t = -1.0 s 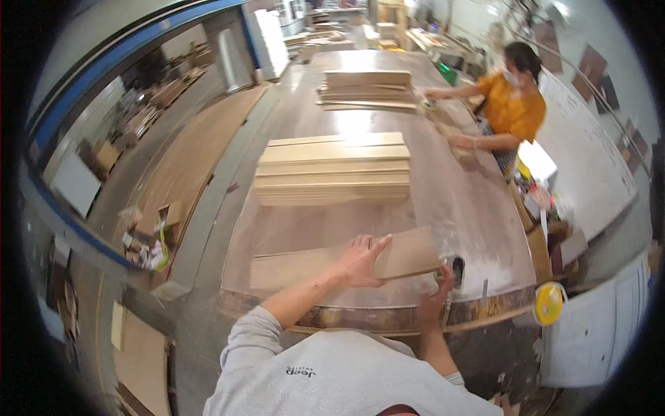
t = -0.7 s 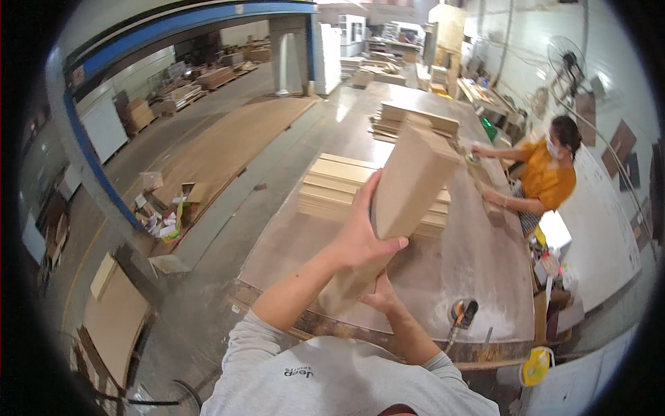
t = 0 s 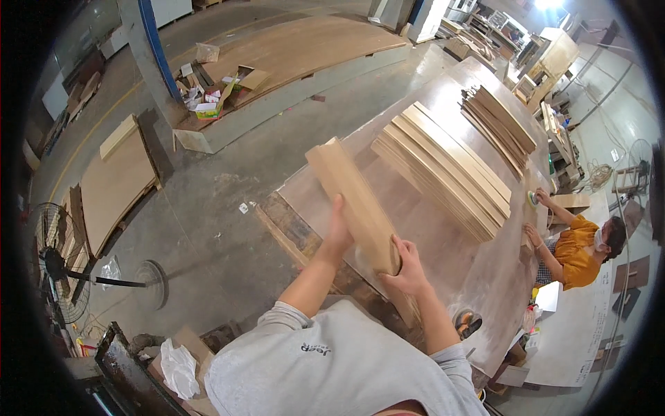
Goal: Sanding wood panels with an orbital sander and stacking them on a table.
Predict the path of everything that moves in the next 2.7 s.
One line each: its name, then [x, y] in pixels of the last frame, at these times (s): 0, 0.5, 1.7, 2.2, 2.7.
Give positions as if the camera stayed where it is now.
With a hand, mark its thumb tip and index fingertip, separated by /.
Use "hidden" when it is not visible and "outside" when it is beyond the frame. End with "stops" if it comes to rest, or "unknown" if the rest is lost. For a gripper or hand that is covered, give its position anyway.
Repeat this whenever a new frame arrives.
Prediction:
small stack of long wood panels: [371, 227] [363, 242] [363, 247] [364, 250] [370, 254]
left hand: [342, 193]/[362, 191] [330, 243]/[328, 220] [317, 201]/[307, 172] [317, 202]/[312, 178] [326, 227]/[333, 197]
right hand: [382, 276]/[396, 236] [365, 279]/[380, 244] [372, 285]/[391, 249] stops

